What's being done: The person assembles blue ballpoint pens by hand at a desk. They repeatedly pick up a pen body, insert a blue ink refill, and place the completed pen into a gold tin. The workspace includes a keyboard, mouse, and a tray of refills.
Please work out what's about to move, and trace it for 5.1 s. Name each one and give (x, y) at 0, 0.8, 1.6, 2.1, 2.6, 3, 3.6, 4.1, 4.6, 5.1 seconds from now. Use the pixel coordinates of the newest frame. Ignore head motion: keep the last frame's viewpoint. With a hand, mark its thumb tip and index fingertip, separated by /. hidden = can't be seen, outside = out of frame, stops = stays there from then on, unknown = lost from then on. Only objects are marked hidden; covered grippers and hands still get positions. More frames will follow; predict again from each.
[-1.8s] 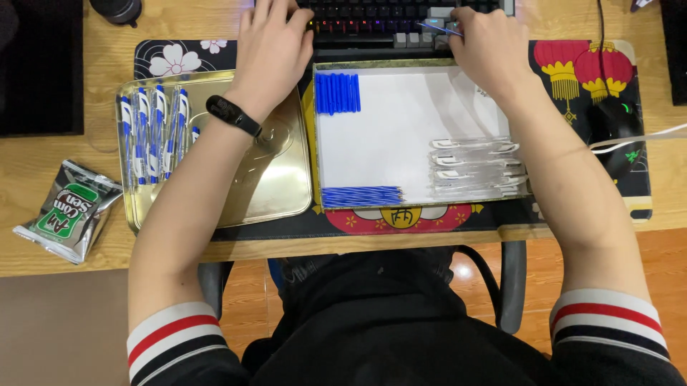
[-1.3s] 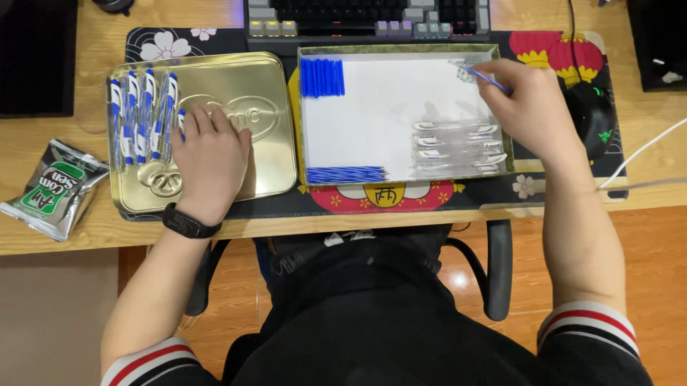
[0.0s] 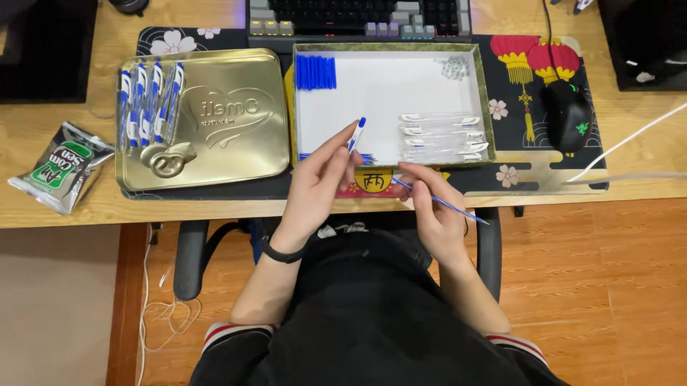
blue ink refill: (440, 200) (423, 209) (438, 192) (442, 185) (441, 185) (473, 154) (312, 40) (304, 39) (363, 76) (411, 176)
clear pen with white clip: (353, 144) (373, 168) (386, 192) (387, 177) (399, 190) (398, 212) (408, 223) (411, 228) (376, 198) (373, 168)
blue pen plunger: hidden hidden hidden hidden (411, 181) (427, 153) hidden hidden (332, 74) (332, 74)
left hand: (346, 156)/(355, 129) (378, 176)/(370, 164) (399, 199)/(390, 182) (389, 187)/(384, 171) (402, 201)/(398, 182) (406, 208)/(411, 195) (404, 233)/(413, 220) (406, 238)/(417, 227) (379, 198)/(393, 166) (353, 157)/(354, 141)
right hand: (422, 181)/(402, 167) (395, 181)/(393, 177) (401, 189)/(395, 188) (417, 178)/(399, 179) (402, 185)/(401, 174) (423, 141)/(415, 141) (322, 61)/(328, 49) (315, 60)/(321, 50) (350, 83)/(352, 91) (391, 187)/(381, 163)

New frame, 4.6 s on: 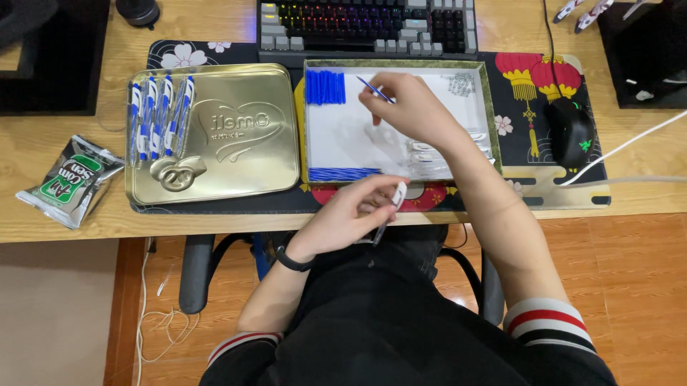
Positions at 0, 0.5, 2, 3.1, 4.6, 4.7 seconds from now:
blue ink refill: (376, 91) (423, 191) (543, 105) (476, 112) (486, 121) (483, 121)
clear pen with white clip: (390, 212) (392, 184) (523, 90) (451, 129) (456, 131) (456, 131)
clear pen with white clip: (184, 116) (184, 116) (184, 116) (184, 116) (196, 114) (198, 125)
blue ink refill: hidden hidden (381, 157) (362, 161) stops
left hand: (392, 212)/(406, 180) (367, 172)/(367, 155) (350, 172)/(351, 158) (359, 177)/(352, 160) (218, 141)/(200, 128) (214, 143)/(194, 127)
right hand: (363, 98)/(364, 106) (403, 201)/(393, 177) (485, 93)/(480, 93) (463, 133)/(462, 128) (473, 128)/(465, 130) (472, 129)/(464, 130)

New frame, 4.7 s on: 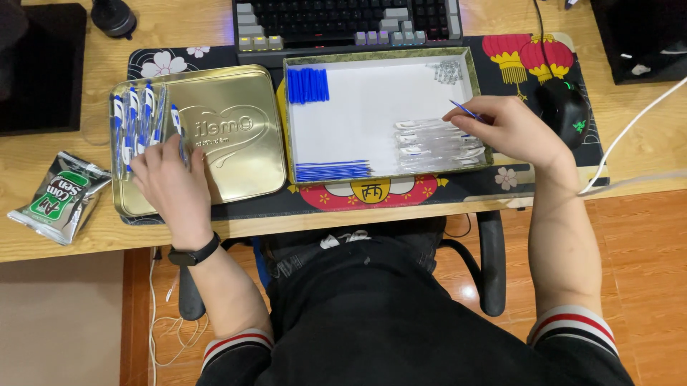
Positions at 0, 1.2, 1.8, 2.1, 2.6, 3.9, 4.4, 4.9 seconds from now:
blue ink refill: (467, 110) (429, 214) (417, 214) (426, 202) (431, 201) (339, 79) (295, 71) (339, 72)
clear pen with white clip: (179, 134) (369, 176) (365, 180) (370, 198) (382, 205) (406, 215) (404, 214) (395, 202)
blue pen plunger: hidden hidden hidden hidden hidden (327, 71) (310, 93) (326, 87)
left hand: (198, 151)/(177, 137) (362, 182)/(369, 167) (367, 185)/(367, 172) (377, 200)/(376, 186) (384, 212)/(382, 196) (402, 223)/(412, 209) (397, 222)/(410, 209) (392, 213)/(399, 197)
right hand: (456, 120)/(448, 122) (403, 197)/(386, 186) (392, 195)/(379, 180) (407, 194)/(385, 195) (421, 195)/(391, 201) (328, 83)/(331, 92) (310, 83)/(308, 76) (342, 79)/(356, 95)

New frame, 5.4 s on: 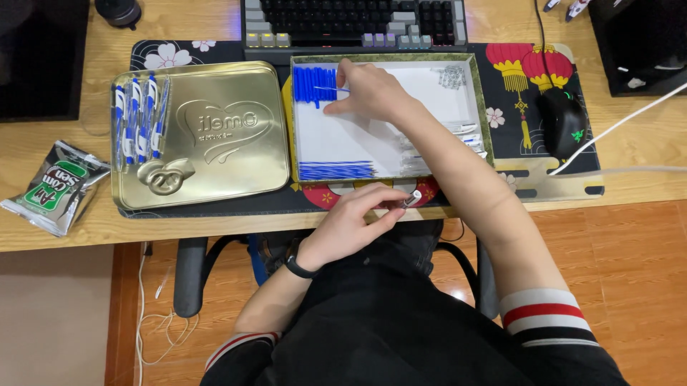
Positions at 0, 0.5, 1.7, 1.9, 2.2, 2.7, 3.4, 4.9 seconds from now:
blue ink refill: (331, 89) (327, 90) (423, 172) (477, 132) (484, 102) (449, 92) (495, 36) (555, 75)
clear pen with white clip: (409, 202) (407, 200) (367, 167) (402, 146) (434, 101) (414, 71) (485, 30) (498, 107)
blue ink refill: hidden hidden hidden hidden (384, 143) (357, 129) (348, 139) (335, 159)
left hand: (402, 212)/(407, 198) (398, 211)/(405, 197) (334, 166)/(334, 156) (354, 172)/(358, 162) (355, 174)/(360, 163) (326, 158)/(331, 152) (312, 149)/(316, 146) (320, 154)/(318, 145)
right hand: (325, 112)/(343, 86) (319, 102)/(341, 83) (400, 177)/(386, 162) (420, 147)/(417, 132) (424, 107)/(426, 92) (407, 92)/(392, 98) (472, 54)/(486, 61) (505, 97)/(486, 96)

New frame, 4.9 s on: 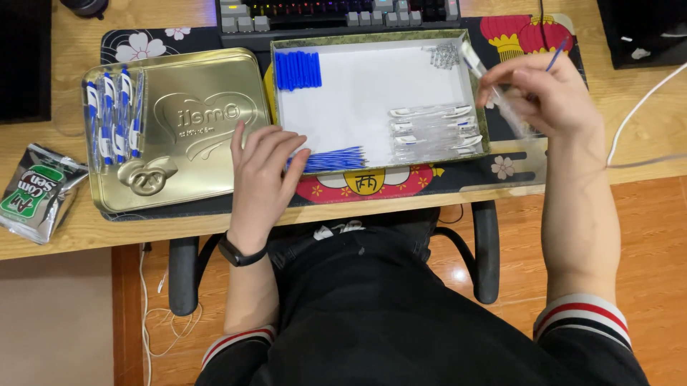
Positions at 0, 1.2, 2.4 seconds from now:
blue ink refill: (557, 54) (485, 124) (464, 140)
clear pen with white clip: (496, 91) (432, 124) (431, 126)
clear pen with white clip: (137, 113) (137, 113) (148, 126)
left hand: (307, 151)/(304, 141) (206, 146)/(192, 128) (162, 156)/(137, 153)
right hand: (503, 80)/(483, 79) (464, 130)/(454, 131) (449, 144)/(438, 144)

